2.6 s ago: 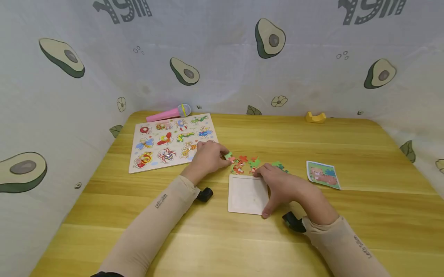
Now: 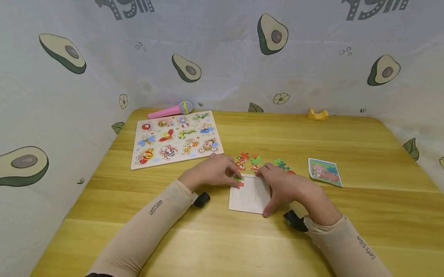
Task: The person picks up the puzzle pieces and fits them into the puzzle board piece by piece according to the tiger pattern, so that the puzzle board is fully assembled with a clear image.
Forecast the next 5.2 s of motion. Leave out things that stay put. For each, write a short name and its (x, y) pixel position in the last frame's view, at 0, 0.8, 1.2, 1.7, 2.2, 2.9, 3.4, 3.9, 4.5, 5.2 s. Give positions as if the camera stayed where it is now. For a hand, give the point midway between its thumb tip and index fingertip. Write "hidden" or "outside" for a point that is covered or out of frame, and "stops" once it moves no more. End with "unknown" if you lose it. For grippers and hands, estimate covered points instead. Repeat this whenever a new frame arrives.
tiger face edge puzzle piece: (240, 165) (240, 165) (240, 165) (240, 165) (240, 165) (237, 163) (237, 164) (241, 185) (239, 188) (240, 190)
left hand: (249, 185) (245, 175) (244, 165) (243, 166) (243, 165) (242, 166) (242, 168) (244, 186) (244, 191) (248, 187)

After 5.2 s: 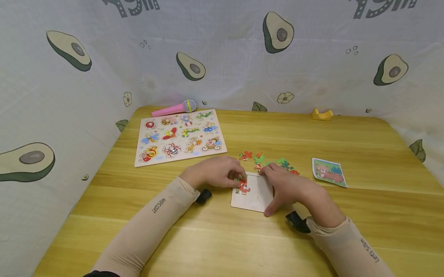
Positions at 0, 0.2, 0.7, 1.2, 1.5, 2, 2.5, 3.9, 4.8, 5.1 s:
right hand: (268, 194) (269, 195) (269, 194) (268, 195) (269, 194) (269, 193) (295, 181) (285, 174) (258, 157) (264, 156)

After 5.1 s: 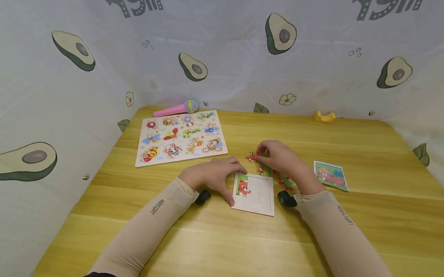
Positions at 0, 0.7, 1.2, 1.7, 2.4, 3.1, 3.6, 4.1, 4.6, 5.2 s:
orange tiger body puzzle piece: (253, 157) (263, 155) (264, 179) (254, 191) stops
right hand: (265, 158) (273, 156) (274, 181) (266, 192) (266, 195) (261, 196) (260, 197) (259, 196) (261, 197) (270, 190)

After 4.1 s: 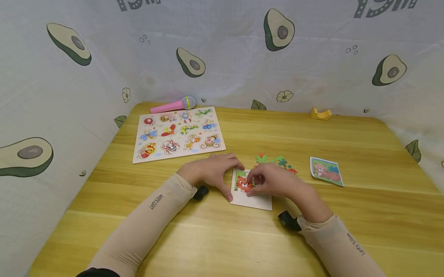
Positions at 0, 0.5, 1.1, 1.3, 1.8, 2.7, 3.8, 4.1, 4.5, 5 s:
dark green corner puzzle piece: hidden hidden hidden hidden (281, 161) (281, 161) (281, 161) (279, 162) (269, 170) (264, 178)
right hand: (257, 192) (259, 193) (268, 185) (283, 176) (292, 171) (292, 160) (292, 161) (290, 163) (281, 173) (275, 180)

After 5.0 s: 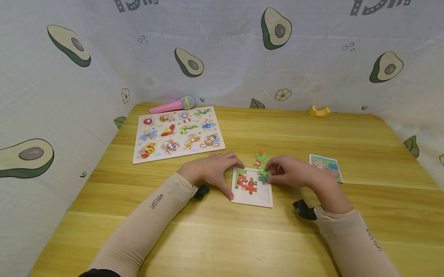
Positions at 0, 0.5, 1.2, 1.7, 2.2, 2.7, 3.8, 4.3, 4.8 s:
green corner puzzle piece with tiger paw: (259, 163) (259, 163) (259, 163) (259, 163) (259, 163) (259, 163) (263, 162) (264, 162) (269, 162)
right hand: (275, 178) (273, 179) (271, 180) (272, 181) (276, 172) (275, 163) (277, 167) stops

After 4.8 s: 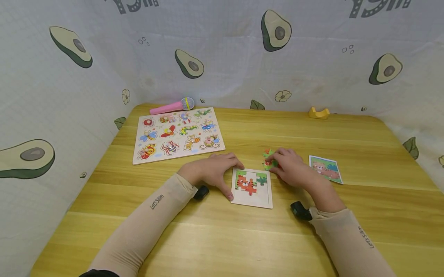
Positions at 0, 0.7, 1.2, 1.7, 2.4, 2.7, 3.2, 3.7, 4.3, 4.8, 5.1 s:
green corner puzzle piece with tiger paw: (268, 163) (267, 160) (259, 173) (246, 187) (242, 192) stops
right hand: (277, 166) (277, 164) (269, 177) (257, 190) (251, 196) stops

